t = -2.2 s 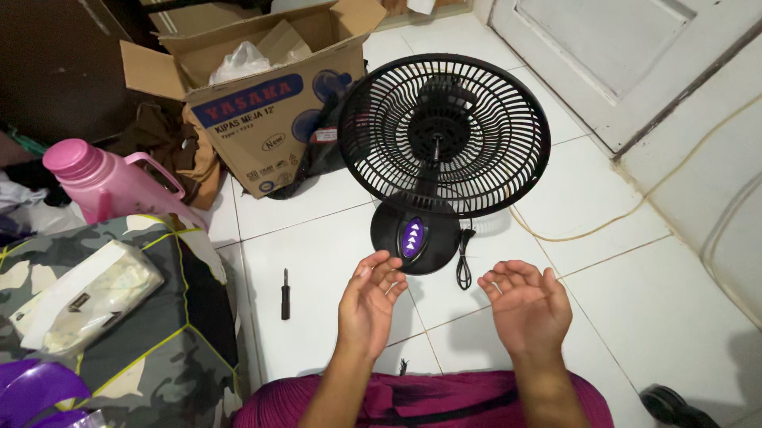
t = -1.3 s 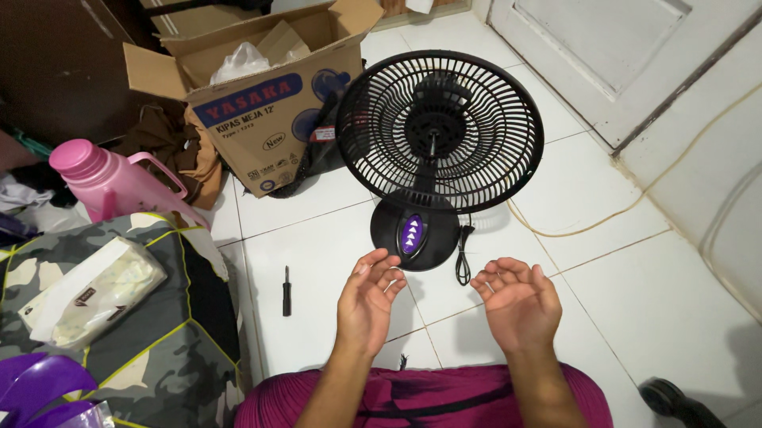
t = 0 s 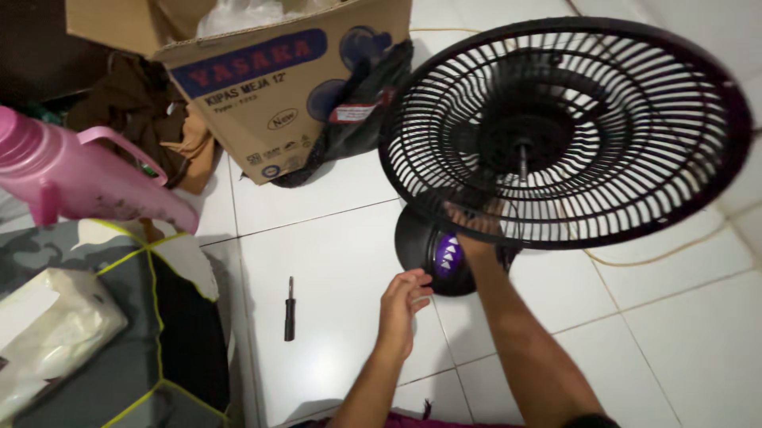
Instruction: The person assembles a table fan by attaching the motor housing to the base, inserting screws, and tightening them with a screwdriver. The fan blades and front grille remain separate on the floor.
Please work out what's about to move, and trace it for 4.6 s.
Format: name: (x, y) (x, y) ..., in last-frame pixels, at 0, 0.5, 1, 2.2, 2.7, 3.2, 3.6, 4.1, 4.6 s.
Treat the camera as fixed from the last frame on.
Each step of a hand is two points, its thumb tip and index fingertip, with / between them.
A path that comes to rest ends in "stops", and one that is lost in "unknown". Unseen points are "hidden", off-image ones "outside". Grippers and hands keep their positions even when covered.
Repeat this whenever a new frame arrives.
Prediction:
black fan motor housing with neck and purple buttons: (491, 178) (501, 196) (603, 216) (727, 244) (715, 241) (725, 252) (709, 255) (699, 251) (703, 254)
round black fan base: (443, 247) (445, 263) (449, 297) (445, 270) (456, 284) (455, 282) (457, 295) (456, 289) (461, 289)
black plastic rear grille: (548, 137) (572, 154) outside outside outside outside outside outside outside
small clear plastic shaft sleeve: (523, 170) (543, 189) hidden hidden hidden hidden hidden hidden hidden
left hand: (409, 279)/(421, 274) (402, 291)/(390, 291) (438, 299)/(441, 299) (415, 304)/(419, 269) (429, 319)/(433, 283) (425, 308)/(443, 284) (444, 324)/(461, 292) (432, 312)/(453, 295) (434, 317)/(455, 295)
right hand: (456, 208)/(486, 189) (472, 205)/(494, 191) (538, 211)/(542, 211) (691, 226)/(655, 215) (683, 219)/(665, 216) (683, 224)/(672, 232) (660, 226)/(662, 224) (653, 225)/(661, 224) (651, 227)/(670, 221)

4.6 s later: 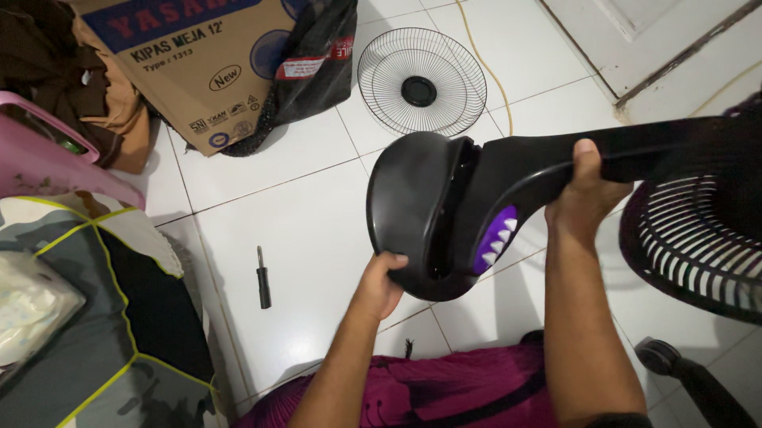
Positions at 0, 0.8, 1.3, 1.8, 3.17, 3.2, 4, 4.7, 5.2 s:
black fan motor housing with neck and purple buttons: (625, 152) (564, 165) (560, 169) (640, 185) (585, 244) (585, 245) (559, 235) (571, 225) (589, 285)
round black fan base: (424, 216) (439, 233) (438, 231) (438, 247) (415, 315) (415, 315) (440, 345) (435, 298) (437, 275)
black plastic rear grille: (702, 220) (685, 177) (690, 189) (704, 322) (652, 348) (651, 355) (621, 263) stops
bundled black power cord: hidden hidden hidden hidden (307, 257) (310, 252) (350, 240) (333, 210) (385, 217)
left hand: (400, 258)/(418, 237) (421, 260)/(436, 241) (420, 250)/(439, 243) (402, 233)/(459, 225) (397, 228)/(430, 236) (395, 227)/(428, 234) (432, 242)/(424, 252) (399, 218)/(392, 210) (410, 231)/(408, 223)
right hand: (584, 147)/(599, 142) (544, 154)/(567, 156) (537, 162)/(556, 163) (565, 200)/(581, 159) (496, 282)/(497, 222) (494, 284)/(495, 224) (498, 291)/(478, 234) (491, 266)/(490, 207) (498, 304)/(491, 247)

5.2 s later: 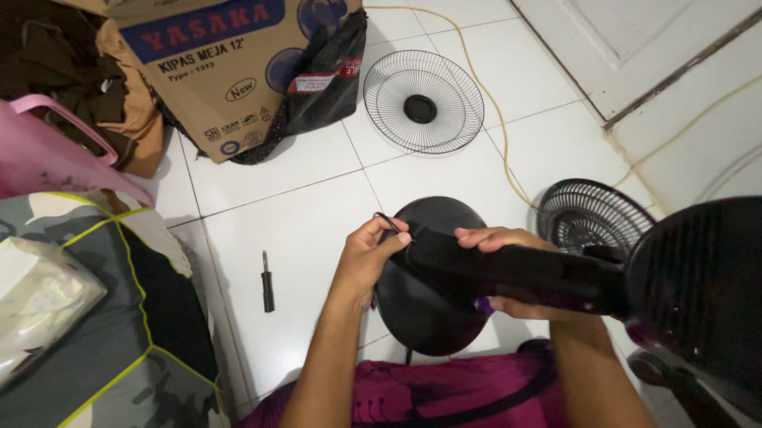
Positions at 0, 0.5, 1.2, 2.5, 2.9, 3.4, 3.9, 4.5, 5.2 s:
black fan motor housing with neck and purple buttons: (571, 282) (581, 247) (604, 185) (401, 204) (405, 222) (412, 251) (421, 291) (428, 277) (439, 271)
round black fan base: (433, 279) (421, 279) (459, 288) (499, 270) (490, 275) (500, 296) (541, 327) (527, 335) (512, 343)
bundled black power cord: (386, 224) (305, 247) hidden (353, 224) (417, 357) outside stops
left hand: (407, 240)/(405, 232) (367, 232)/(414, 215) (392, 232)/(418, 211) (415, 263)/(409, 225) (419, 287)/(417, 262) (418, 311)/(415, 291) (464, 346)/(459, 314) (445, 355)/(444, 334) (449, 365)/(437, 325)
right hand: (490, 303)/(483, 249) (501, 281)/(501, 219) (557, 215)/(542, 176) (519, 241)/(488, 233) (511, 251)/(476, 241) (622, 285)/(564, 266) (597, 341)/(589, 300) (586, 351)/(580, 314) (580, 350)/(552, 312)

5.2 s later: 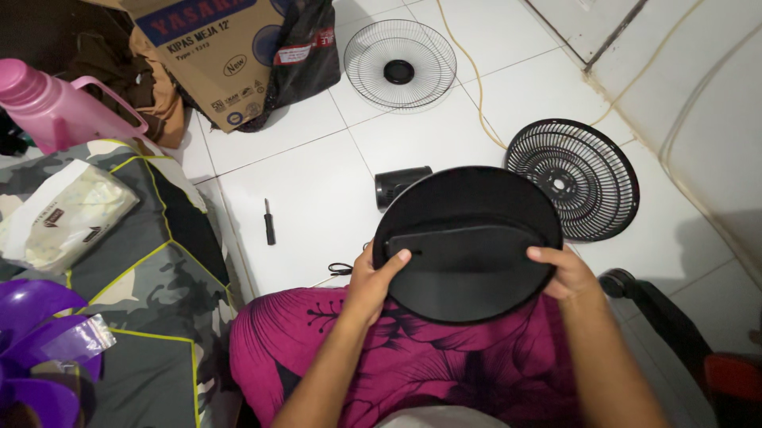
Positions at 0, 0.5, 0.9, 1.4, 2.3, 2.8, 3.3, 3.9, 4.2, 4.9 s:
black fan motor housing with neck and purple buttons: (402, 190) (391, 178) (423, 223) (423, 238) (475, 172) (463, 121) (456, 152) (448, 183) (444, 188) (405, 182)
round black fan base: (468, 245) (448, 248) (434, 318) (457, 349) (414, 300) (430, 223) (425, 208) (430, 220) stops
bundled black power cord: (341, 269) (341, 269) (341, 269) (341, 269) (350, 253) (357, 184) (361, 143) (359, 147) (369, 149) (377, 111)
small clear plastic shaft sleeve: hidden hidden hidden hidden hidden hidden hidden (544, 174) (539, 184) (497, 178)
left hand: (405, 253)/(401, 231) (383, 229)/(384, 215) (408, 282)/(415, 247) (424, 335)/(433, 286) (339, 257)/(353, 266) (412, 177)/(404, 182) (367, 192)/(365, 190) (395, 209)/(392, 204) (397, 214)/(391, 219) (432, 204)/(417, 185)
right hand: (532, 250)/(514, 226) (515, 281)/(506, 238) (486, 268)/(473, 238) (443, 244)/(431, 269) (434, 198)/(446, 180) (418, 160)/(447, 128) (413, 177)/(440, 163) (406, 205)/(409, 194) (407, 210)/(411, 195) (454, 231)/(455, 200)

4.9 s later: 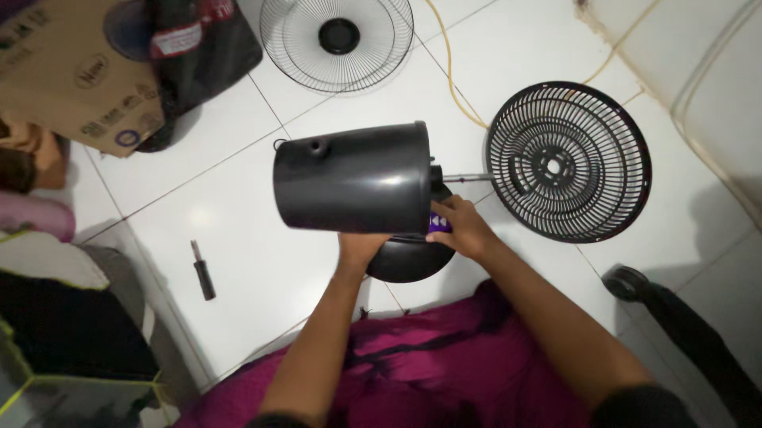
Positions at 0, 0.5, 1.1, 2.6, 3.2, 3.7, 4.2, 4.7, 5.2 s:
black fan motor housing with neck and purple buttons: (361, 196) (360, 190) (351, 164) (347, 143) (350, 148) stops
round black fan base: (407, 238) (402, 234) (379, 234) (366, 221) stops
small clear plastic shaft sleeve: (479, 177) (471, 174) (418, 204) (378, 196) stops
left hand: (399, 222)/(378, 197) (394, 220)/(373, 193) (374, 205)/(342, 181) (356, 220)/(336, 193) (359, 227)/(338, 195) (357, 228)/(337, 195) (357, 226)/(336, 195) (357, 228)/(337, 196) (368, 227)/(334, 196)
right hand: (431, 243)/(429, 205) (431, 246)/(432, 208) (421, 276)/(408, 224) (392, 249)/(391, 222) (370, 228)/(396, 222) (375, 239)/(398, 227) (378, 246)/(398, 228) (383, 256)/(398, 229) (403, 243)/(396, 229)

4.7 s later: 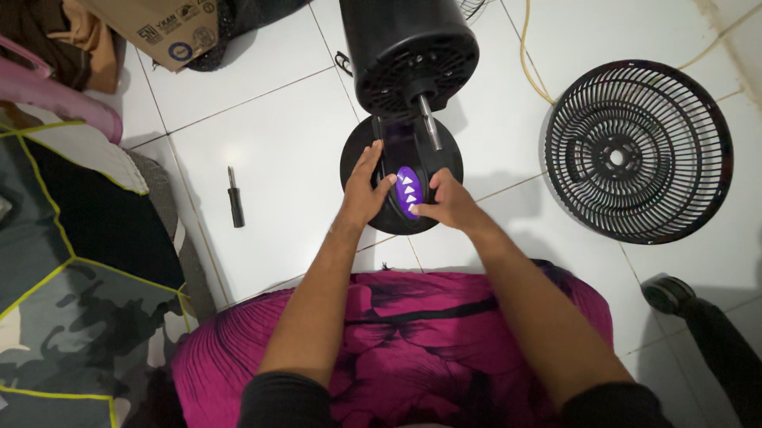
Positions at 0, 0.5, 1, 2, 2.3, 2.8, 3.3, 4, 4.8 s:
black fan motor housing with neck and purple buttons: (407, 88) (407, 88) (392, 82) (379, 99) (382, 92) (409, 103) (413, 116) (399, 129) (399, 129)
round black fan base: (401, 175) (401, 175) (405, 170) (414, 167) (401, 182) (402, 198) (397, 197) (388, 212) (388, 212)
small clear plastic shaft sleeve: (433, 134) (433, 134) (414, 136) (414, 177) (400, 172) (419, 177) (420, 191) (368, 345) (446, 245)
left hand: (393, 178)/(379, 141) (406, 178)/(376, 141) (394, 168)/(381, 139) (409, 142)/(405, 122) (402, 147)/(393, 138) (404, 160)/(396, 144) (399, 163)/(400, 148) (391, 240)/(379, 198) (383, 243)/(372, 214)
right hand: (415, 212)/(434, 188) (436, 202)/(432, 187) (431, 200)/(428, 187) (396, 150)/(405, 98) (395, 158)/(403, 127) (401, 170)/(397, 146) (399, 170)/(397, 156) (409, 190)/(419, 194) (480, 190)/(473, 197)

